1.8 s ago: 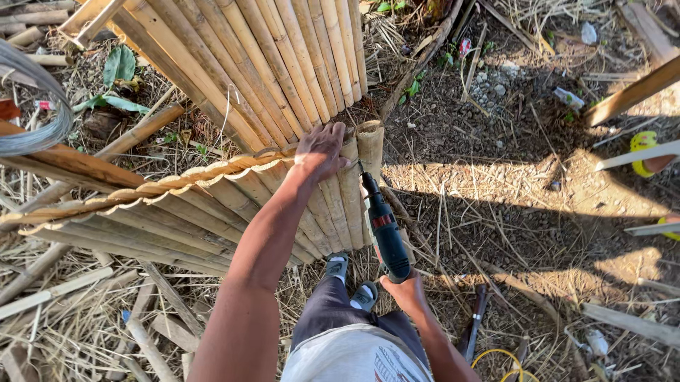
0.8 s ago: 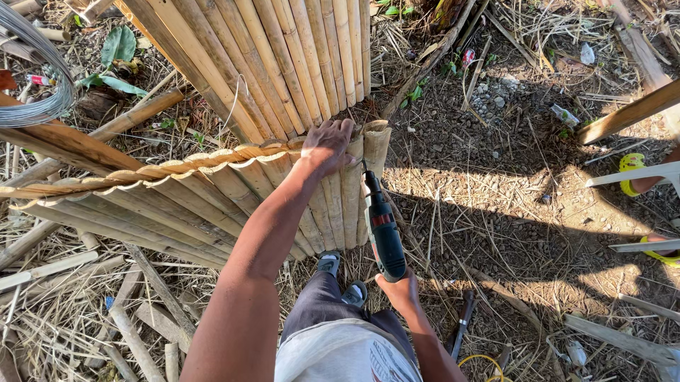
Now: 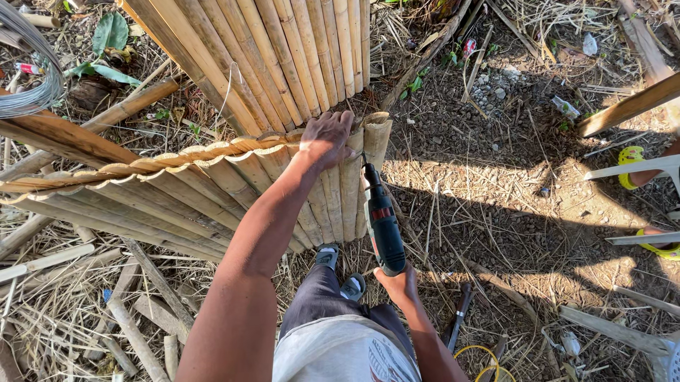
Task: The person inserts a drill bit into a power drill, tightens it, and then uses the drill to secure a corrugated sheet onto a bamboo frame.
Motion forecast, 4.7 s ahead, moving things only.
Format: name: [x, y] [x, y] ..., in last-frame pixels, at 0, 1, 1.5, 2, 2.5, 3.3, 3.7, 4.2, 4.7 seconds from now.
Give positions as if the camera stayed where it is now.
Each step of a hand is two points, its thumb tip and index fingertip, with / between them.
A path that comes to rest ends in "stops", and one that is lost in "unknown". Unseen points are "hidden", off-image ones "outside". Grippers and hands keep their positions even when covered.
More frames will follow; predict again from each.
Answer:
right hand: [377, 269]/[383, 269] [371, 267]/[377, 265] [370, 263]/[376, 264] [371, 269]/[378, 268] [371, 270]/[378, 268] [369, 266]/[371, 253] [368, 265]/[372, 259] stops

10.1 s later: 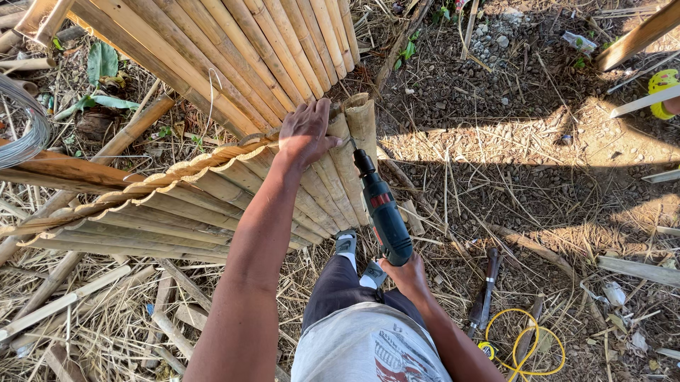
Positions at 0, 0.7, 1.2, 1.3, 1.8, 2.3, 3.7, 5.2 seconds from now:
teal corded power drill: [385, 211] [380, 198] [380, 197] [380, 198] [371, 198] stops
right hand: [381, 263]/[386, 260] [379, 248]/[386, 246] [378, 248]/[384, 241] [377, 249]/[384, 245] [370, 247]/[378, 238] [372, 249]/[377, 240] [374, 252]/[381, 250] [372, 249]/[379, 243]

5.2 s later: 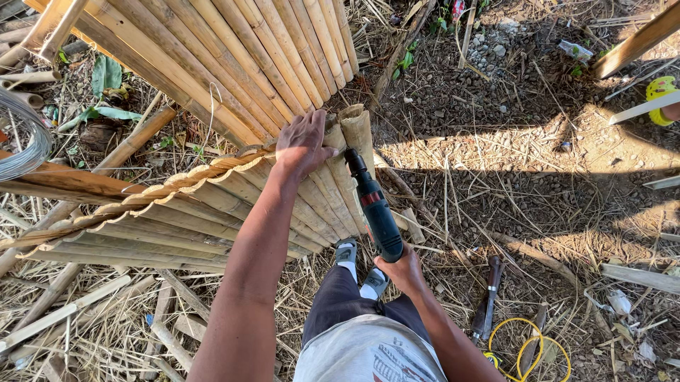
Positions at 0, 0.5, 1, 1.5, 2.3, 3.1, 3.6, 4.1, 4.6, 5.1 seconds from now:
teal corded power drill: [376, 209] [377, 208] [374, 207] [372, 203] [378, 231] [449, 324] outside outside outside outside
left hand: [338, 158]/[321, 116] [338, 157]/[322, 116] [340, 156]/[323, 110] [340, 150]/[322, 107] [339, 151]/[326, 108] [350, 151]/[329, 114] [333, 165]/[320, 119] [350, 289]/[364, 272] [342, 290]/[350, 277] [321, 306]/[318, 290]
right hand: [377, 260]/[383, 254] [378, 260]/[385, 255] [377, 259]/[384, 256] [374, 255]/[381, 247] [381, 283]/[387, 280] [442, 362]/[448, 355] outside outside outside outside

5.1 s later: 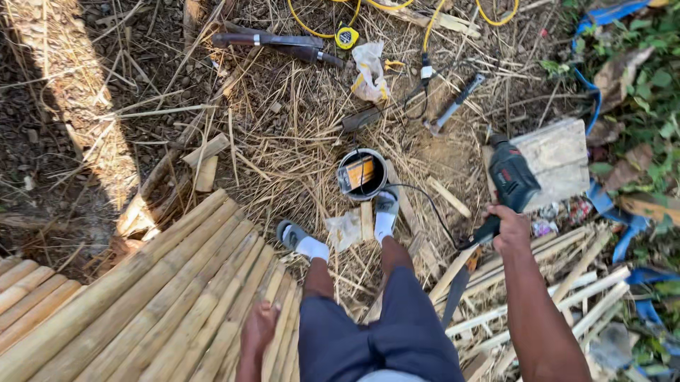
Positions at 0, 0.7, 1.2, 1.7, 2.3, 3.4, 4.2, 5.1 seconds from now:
teal corded power drill: [512, 180] [433, 54] [414, 75] [441, 92] stops
left hand: [279, 303]/[266, 303] [348, 307]/[326, 299] [343, 297]/[321, 299] [342, 284]/[324, 277] [352, 328]/[328, 310] outside [416, 340]/[392, 316] [419, 272]/[397, 259]
right hand: [490, 204]/[492, 200] [425, 83]/[428, 72] [420, 102]/[423, 89] [406, 158]/[412, 137] [353, 241]/[342, 223] [388, 291]/[378, 266] [543, 300]/[539, 288] [527, 221]/[524, 212]

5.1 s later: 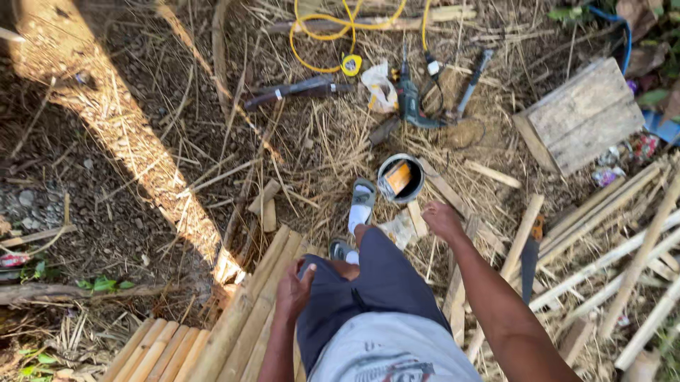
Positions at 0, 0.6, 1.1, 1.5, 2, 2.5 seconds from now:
small yellow and black tool: [394, 74] [394, 74] [436, 27] outside [433, 135] hidden
left hand: [314, 270]/[303, 262] [435, 154]/[425, 144] [458, 116]/[444, 113] [444, 136]/[432, 135] [424, 160]/[413, 152] [389, 191]/[374, 181]
right hand: [423, 215]/[427, 208] [486, 64]/[483, 68] [482, 44]/[483, 38] [481, 20]/[480, 10] [426, 130]/[414, 116] [338, 200]/[329, 212]

